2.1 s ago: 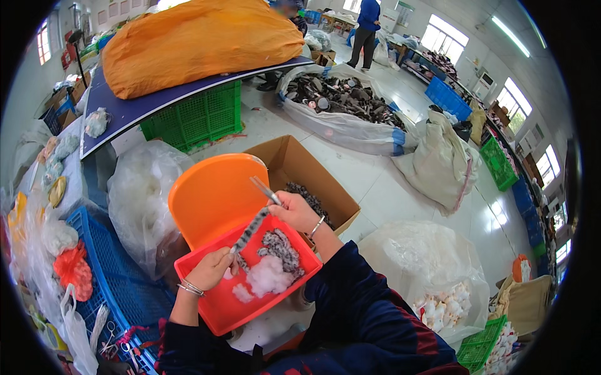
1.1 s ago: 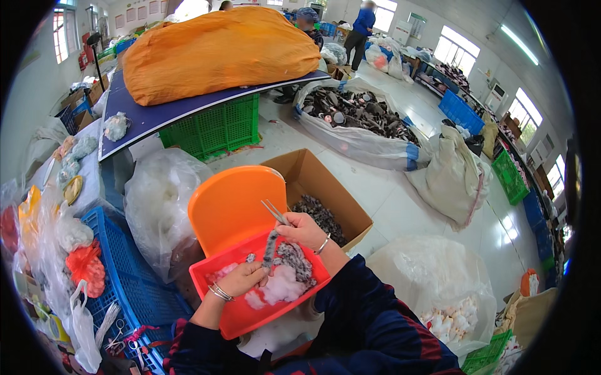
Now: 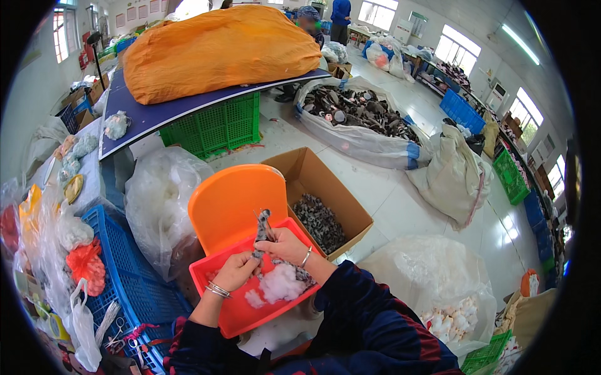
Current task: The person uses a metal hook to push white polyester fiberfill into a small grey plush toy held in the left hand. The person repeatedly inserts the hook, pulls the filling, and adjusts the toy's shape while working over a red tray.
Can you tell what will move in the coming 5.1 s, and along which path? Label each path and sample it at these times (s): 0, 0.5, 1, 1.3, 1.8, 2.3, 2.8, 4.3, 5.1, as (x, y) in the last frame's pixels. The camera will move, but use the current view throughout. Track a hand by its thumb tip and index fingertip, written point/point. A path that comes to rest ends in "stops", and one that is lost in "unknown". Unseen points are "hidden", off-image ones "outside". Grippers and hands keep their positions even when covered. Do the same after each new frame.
metal tweezers: (269, 232) (287, 206) (268, 218) (321, 184) (262, 242) (261, 248) (262, 249) (258, 245) (261, 249)
grey striped plush tail: (261, 234) (266, 248) (267, 244) (299, 201) hidden hidden hidden hidden hidden
grey spotted plush tail: hidden hidden hidden hidden (251, 266) (250, 252) (252, 252) (219, 231) (221, 235)
left hand: (257, 257)/(259, 268) (257, 270)/(254, 281) (263, 267)/(260, 279) (264, 262)/(265, 269) (238, 249)/(238, 250) (232, 252)/(233, 243) (236, 250)/(239, 245) (237, 244)/(241, 244) (241, 248)/(242, 255)
right hand: (257, 245)/(259, 246) (272, 222)/(274, 225) (268, 233)/(267, 240) (307, 195)/(310, 191) (269, 252)/(276, 251) (264, 265)/(266, 259) (271, 254)/(270, 249) (274, 248)/(275, 247) (278, 250)/(280, 249)

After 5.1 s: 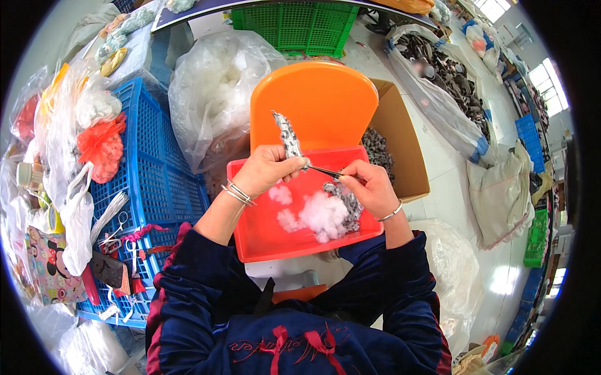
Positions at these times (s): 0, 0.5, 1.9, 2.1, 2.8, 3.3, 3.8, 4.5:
metal tweezers: (325, 172) (319, 172) (307, 169) (304, 225) (296, 176) (292, 180) (296, 200) (310, 176)
grey spotted plush tail: (288, 138) (282, 138) (226, 103) (219, 103) (225, 104) (232, 105) (244, 110) (271, 123)
small white fiberfill tuft: (288, 219) (288, 219) (288, 219) (287, 219) (276, 199) (276, 194) (277, 204) (291, 177)
left hand: (303, 162)/(300, 170) (311, 161)/(309, 171) (253, 110)/(261, 115) (250, 108)/(257, 115) (257, 112)/(263, 117) (259, 112)/(268, 120) (267, 118)/(276, 127) (291, 133)/(302, 141)
right hand: (343, 180)/(347, 179) (327, 179)/(328, 181) (324, 177)/(323, 183) (318, 217)/(320, 212) (303, 180)/(307, 176) (308, 180)/(313, 180) (305, 203)/(311, 195) (319, 182)/(323, 182)

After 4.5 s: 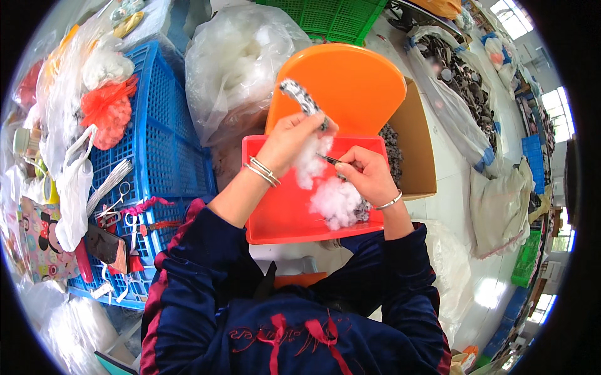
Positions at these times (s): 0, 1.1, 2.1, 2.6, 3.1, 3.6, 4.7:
metal tweezers: (331, 160) (353, 148) (347, 149) (346, 149) (346, 151) (350, 152) (348, 146)
grey spotted plush tail: (303, 99) (303, 99) (302, 98) (300, 96) (306, 101) (311, 112) (312, 115)
small white fiberfill tuft: (312, 159) (326, 147) (333, 136) (332, 136) (337, 138) (344, 143) (347, 137)
left hand: (320, 114)/(329, 124) (318, 113)/(326, 126) (316, 111)/(331, 122) (314, 111)/(328, 123) (327, 124)/(332, 138) (330, 131)/(328, 143) (329, 130)/(330, 140)
right hand: (339, 168)/(342, 169) (360, 160)/(364, 161) (349, 156)/(352, 158) (349, 157)/(353, 157) (345, 157)/(349, 158) (348, 156)/(352, 155) (353, 155)/(358, 157)

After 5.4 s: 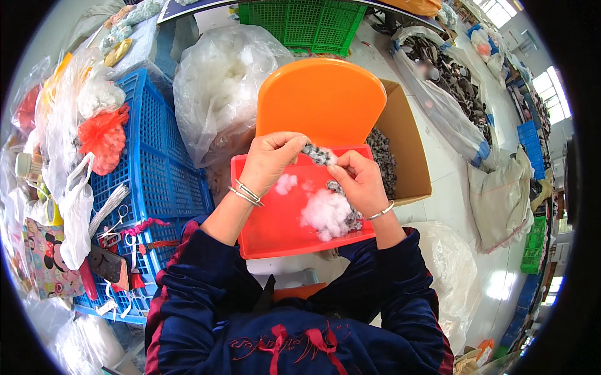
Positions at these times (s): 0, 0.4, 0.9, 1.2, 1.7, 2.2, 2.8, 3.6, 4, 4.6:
metal tweezers: (336, 164) (337, 155) (337, 143) (333, 145) (391, 121) (388, 123) (431, 129) (339, 199) (321, 205) (348, 181)
grey spotted plush tail: (316, 153) (311, 151) (290, 137) (319, 184) (347, 162) (347, 158) (406, 149) hidden hidden hidden
grey spotted plush tail: hidden hidden hidden hidden hidden hidden hidden (301, 228) (307, 208) (325, 178)
large white fiberfill clump: (326, 214) (326, 214) (326, 214) (326, 214) (326, 214) (326, 214) (326, 214) (268, 212) (268, 212) (278, 210)
small white fiberfill tuft: (331, 157) (321, 155) (308, 150) hidden hidden hidden hidden hidden hidden hidden
left hand: (301, 140)/(306, 143) (318, 152)/(321, 159) (290, 126)/(301, 137) (329, 172)/(328, 187) (326, 184)/(319, 200) (323, 166)/(323, 169) (306, 146)/(313, 144) (283, 206)/(274, 199) (280, 205)/(280, 192) (316, 202)/(323, 185)
right hand: (331, 169)/(336, 170) (323, 167)/(327, 172) (346, 163)/(346, 162) (329, 163)/(325, 165) (372, 137)/(370, 142) (374, 137)/(371, 141) (421, 137)/(421, 140) (348, 203)/(352, 199) (339, 205)/(342, 203) (364, 190)/(365, 190)

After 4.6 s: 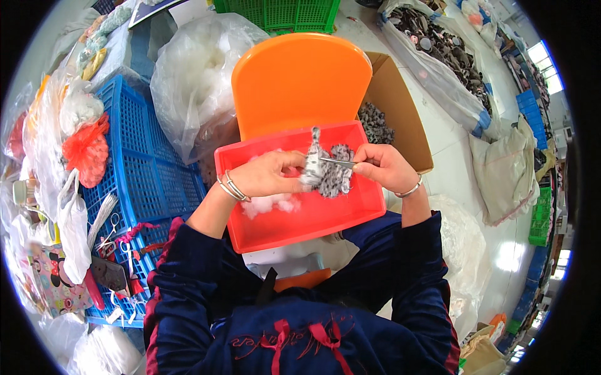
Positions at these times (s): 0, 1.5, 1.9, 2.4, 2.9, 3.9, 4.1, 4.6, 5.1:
metal tweezers: (338, 162) (319, 140) (332, 123) (334, 130) (336, 125) (317, 143) (318, 144) (317, 151) (308, 145)
grey spotted plush tail: (314, 160) (314, 143) (300, 113) (300, 119) (289, 112) (278, 106) (278, 106) (287, 123) (275, 124)
left hand: (305, 187)/(313, 168) (315, 147)/(316, 164) (303, 141)/(306, 143) (302, 142)/(306, 147) (299, 142)/(301, 144) (289, 134)/(294, 132) (291, 137)/(294, 137) (293, 140)/(288, 151) (307, 151)/(310, 152)
right hand: (356, 170)/(358, 170) (320, 149)/(313, 142) (322, 143)/(315, 146) (319, 148)/(314, 150) (327, 143)/(327, 145) (334, 153)/(338, 154) (336, 154)/(340, 154) (336, 159)/(339, 159) (320, 155)/(322, 157)

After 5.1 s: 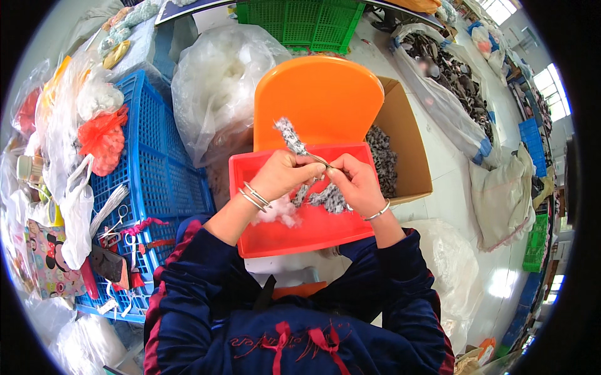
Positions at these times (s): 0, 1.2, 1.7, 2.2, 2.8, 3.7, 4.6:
metal tweezers: (320, 161) (303, 176) (298, 168) (296, 172) (327, 156) (329, 152) (333, 164)
grey spotted plush tail: (292, 139) (245, 98) (246, 96) (249, 97) (287, 113) (268, 109) (288, 118)
small white fiberfill tuft: hidden (287, 172) (281, 165) (285, 172) (314, 153) (305, 143) (319, 158)
left hand: (320, 167)/(322, 168) (262, 107)/(266, 113) (265, 107)/(270, 113) (268, 110)/(272, 117) (300, 132)/(303, 139) (292, 127)/(294, 139) (307, 143)/(310, 153)
right hand: (330, 172)/(332, 174) (310, 180)/(315, 173) (311, 174)/(317, 172) (303, 173)/(308, 170) (339, 166)/(343, 169) (341, 167)/(344, 164) (331, 168)/(336, 170)

